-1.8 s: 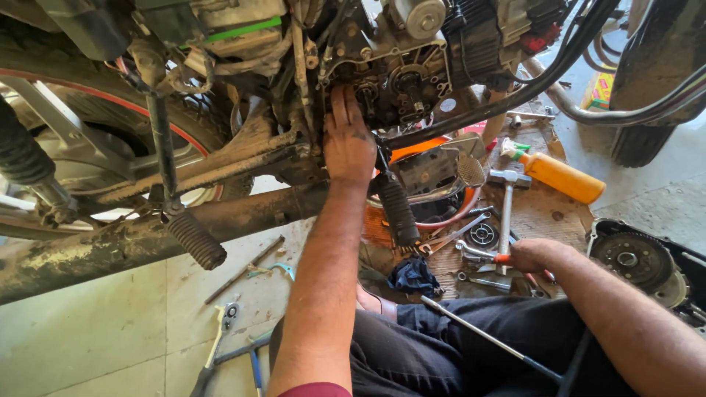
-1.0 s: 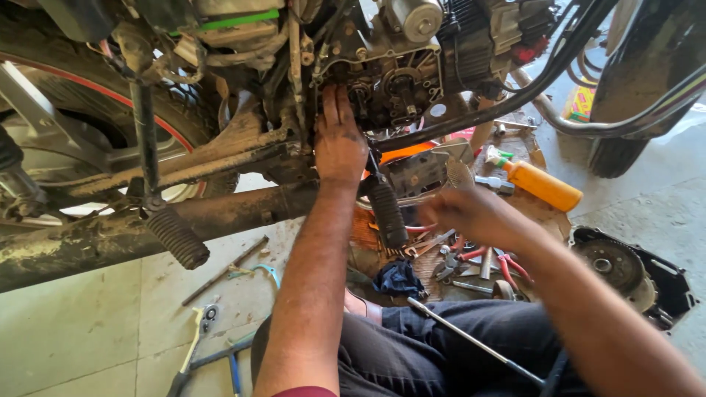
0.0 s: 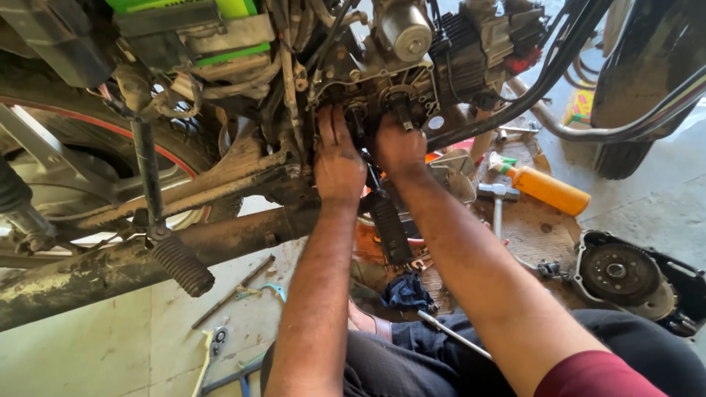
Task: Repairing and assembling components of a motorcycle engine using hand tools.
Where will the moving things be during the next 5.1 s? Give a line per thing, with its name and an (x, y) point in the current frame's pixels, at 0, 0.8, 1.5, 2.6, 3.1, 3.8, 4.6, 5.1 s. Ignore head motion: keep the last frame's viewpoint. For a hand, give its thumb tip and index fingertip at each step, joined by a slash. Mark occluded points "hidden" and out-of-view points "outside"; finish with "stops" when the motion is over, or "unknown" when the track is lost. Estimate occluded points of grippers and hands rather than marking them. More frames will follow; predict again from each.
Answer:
gear shift shaft with lever arm: (373, 136) (373, 136) (379, 139) (419, 189) (631, 256) outside (681, 269) (665, 257)
left hand: (345, 148)/(334, 106) (349, 146)/(334, 109) (347, 147)/(330, 99) (339, 147)/(329, 99) (337, 142)/(329, 96) (333, 142)/(325, 101) (330, 150)/(318, 109) (330, 146)/(322, 104)
right hand: (379, 137)/(388, 126) (368, 152)/(389, 128) (370, 157)/(396, 131) (404, 206)/(410, 195) (624, 260)/(624, 234) outside (650, 258)/(637, 235) (668, 259)/(688, 225)

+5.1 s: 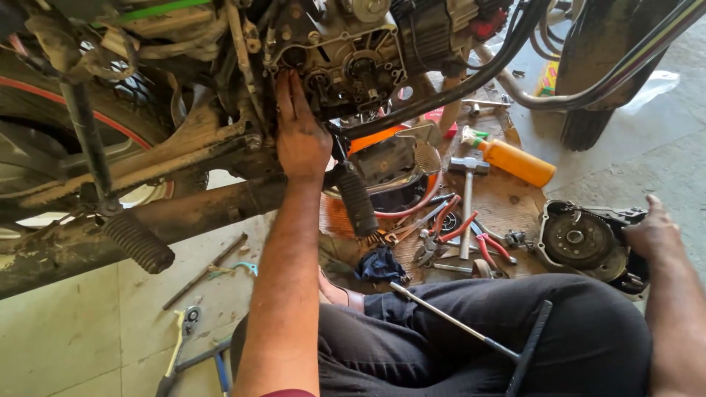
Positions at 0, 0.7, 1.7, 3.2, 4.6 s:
T-handle socket wrench: (474, 333) (474, 333) (474, 333) (473, 313) (462, 151)
left hand: (301, 117)/(290, 71) (316, 138)/(283, 100) (369, 168)/(363, 138) (436, 279)/(415, 282) (465, 185)/(456, 152)
right hand: (631, 228)/(650, 196) (431, 136)/(430, 114) (399, 151)/(404, 132) (500, 335)/(495, 325) (458, 197)/(450, 182)

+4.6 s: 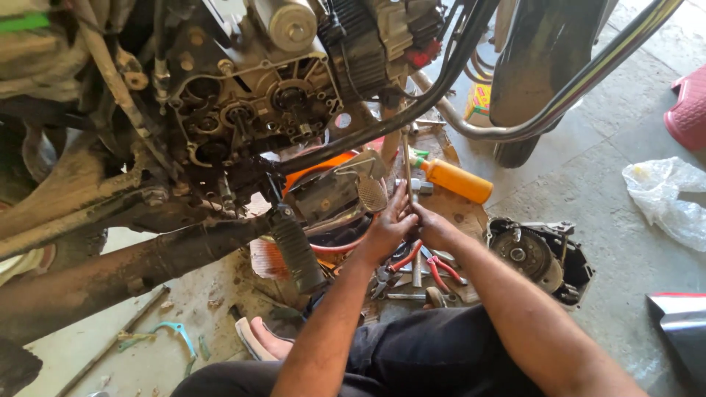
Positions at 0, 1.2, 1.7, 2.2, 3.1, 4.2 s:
T-handle socket wrench: (409, 187) (411, 195) (417, 190) (406, 199) (420, 199) (403, 205)
orange plastic basin: (333, 204) (330, 200) (328, 182) (321, 184) stops
left hand: (414, 217)/(401, 182) (338, 233)/(355, 239) (316, 219)/(322, 217) (389, 241)/(380, 236) (409, 229)/(394, 222) (413, 222)/(414, 229)
right hand: (407, 227)/(398, 211) (405, 232)/(404, 229) (408, 231)/(408, 232) (399, 236)/(402, 235) (410, 229)/(424, 226) (407, 224)/(411, 234)

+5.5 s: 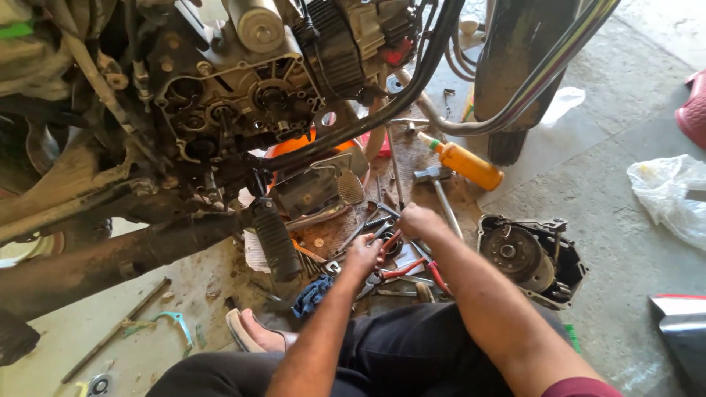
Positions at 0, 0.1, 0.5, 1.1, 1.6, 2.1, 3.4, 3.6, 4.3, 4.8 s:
T-handle socket wrench: (399, 193) (399, 191) (405, 186) (410, 186) (409, 180) (410, 180) (417, 181) (409, 181) stops
long steel spanner: hidden hidden (377, 239) (365, 249) stops
left hand: (380, 240)/(373, 235) (387, 240)/(380, 235) (373, 249)/(364, 240) (281, 240)/(294, 238) (289, 229)/(297, 225) (261, 230)/(265, 218) (59, 317)/(72, 251) (57, 316)/(69, 254) (53, 318)/(66, 247) (49, 321)/(61, 250)
right hand: (397, 225)/(406, 220) (399, 226)/(403, 228) (404, 215)/(400, 213) (401, 217)/(413, 209) (404, 207)/(409, 203) (400, 201)/(407, 215) (405, 205)/(420, 194) (402, 210)/(405, 208) (403, 203)/(418, 198) (401, 208)/(406, 197)

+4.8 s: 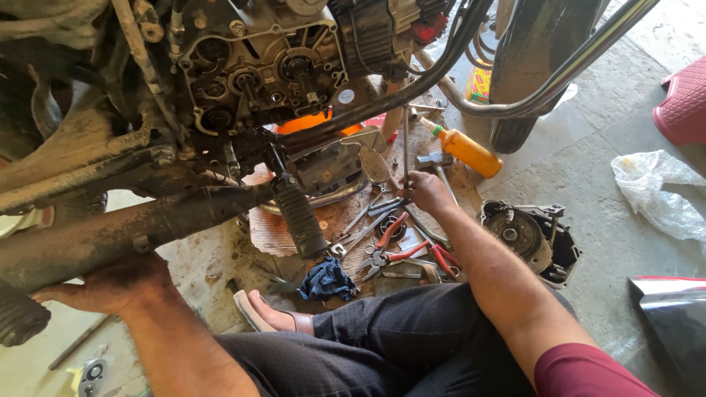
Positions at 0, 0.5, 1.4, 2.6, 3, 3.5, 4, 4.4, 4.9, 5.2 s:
T-handle socket wrench: (406, 165) (409, 166) (438, 197) (460, 182) (459, 188) (463, 181) (460, 184) (461, 181) (412, 208) (438, 183)
left hand: (40, 302)/(47, 227) (41, 305)/(49, 238) (42, 302)/(51, 221) (50, 289)/(66, 212) (53, 284)/(79, 207) (61, 283)/(70, 214) (59, 297)/(67, 221) (58, 299)/(65, 219) (54, 298)/(67, 231) (43, 295)/(65, 225)
right hand: (398, 193)/(403, 183) (402, 186)/(402, 178) (448, 209)/(451, 211) (473, 192)/(473, 189) (469, 194)/(470, 194) (473, 190)/(473, 190) (472, 189)/(471, 189) (474, 193)/(473, 195) (427, 218)/(434, 221) (437, 204)/(438, 207)

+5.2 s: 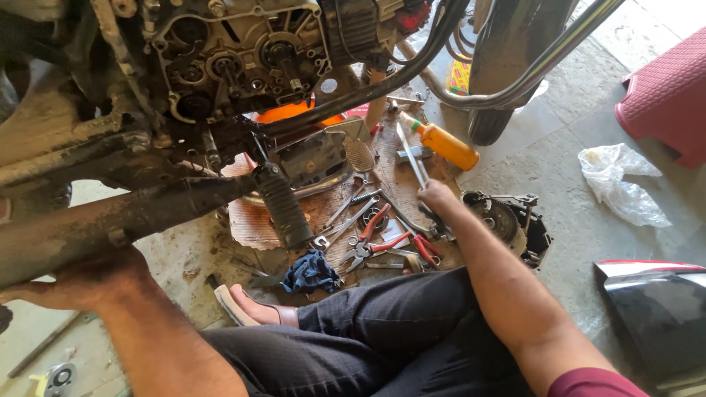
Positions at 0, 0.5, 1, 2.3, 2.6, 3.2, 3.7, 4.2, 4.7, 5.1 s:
T-handle socket wrench: (419, 176) (420, 174) (403, 166) (363, 185) (362, 187) (361, 188) (371, 196) (387, 176) (385, 184) (375, 174)
left hand: (3, 302)/(27, 227) (13, 303)/(24, 227) (9, 307)/(18, 224) outside/(14, 254) outside/(13, 253) outside/(17, 248) outside/(21, 241) (1, 313)/(9, 233) outside/(5, 238) outside/(19, 245)
right hand: (419, 198)/(420, 200) (416, 196)/(414, 189) (401, 186)/(400, 183) (350, 172)/(348, 161) (349, 169)/(347, 161) (353, 162)/(348, 153) (373, 161)/(366, 164) (381, 168)/(384, 170) (373, 198)/(383, 183) (371, 200)/(374, 186)

